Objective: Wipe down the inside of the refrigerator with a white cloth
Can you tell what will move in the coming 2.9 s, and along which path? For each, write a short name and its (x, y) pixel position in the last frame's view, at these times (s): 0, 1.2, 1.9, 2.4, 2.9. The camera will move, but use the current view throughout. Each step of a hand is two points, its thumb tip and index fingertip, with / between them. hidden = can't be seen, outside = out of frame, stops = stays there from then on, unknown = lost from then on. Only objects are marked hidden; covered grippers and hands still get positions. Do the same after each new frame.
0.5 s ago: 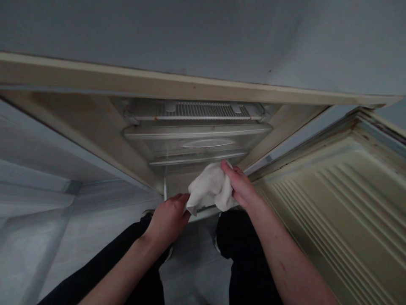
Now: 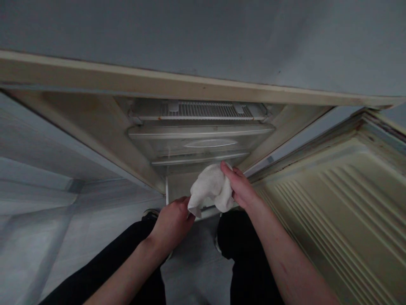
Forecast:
white cloth: (211, 189) (208, 191) (189, 191) (202, 190) hidden
white plastic freezer drawer: (193, 189) (202, 195) stops
left hand: (191, 212)/(194, 209) (204, 210)/(205, 212) (207, 213)/(206, 218) (209, 211)/(207, 214) (210, 212)/(207, 214)
right hand: (220, 161)/(213, 173) (207, 184)/(206, 184) (179, 200)/(176, 199) (198, 195)/(193, 194) unknown

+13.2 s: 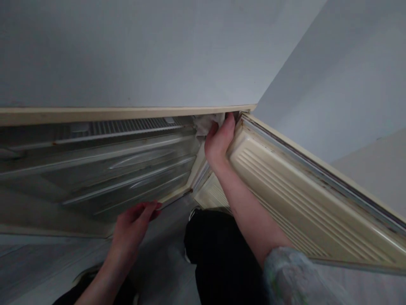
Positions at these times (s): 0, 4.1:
white cloth: (207, 125) (168, 277)
right hand: (217, 127)/(220, 112) (171, 281)/(175, 283)

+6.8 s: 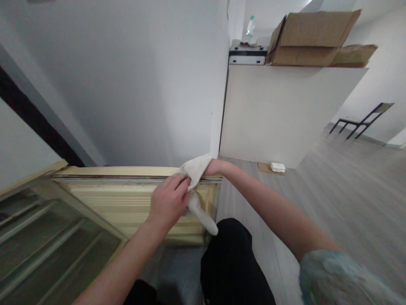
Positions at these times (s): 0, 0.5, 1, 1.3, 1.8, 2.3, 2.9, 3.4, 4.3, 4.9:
white cloth: (195, 182) (225, 195) (205, 200) (193, 203) (194, 206) (205, 197) (215, 181) (213, 207) (210, 235) (172, 241)
cream refrigerator door: (153, 206) (143, 210) (143, 210) (143, 210) (143, 210) (143, 210) (142, 206) (142, 207) (146, 204) (144, 207)
left hand: (191, 186)/(193, 182) (216, 197)/(220, 192) unknown

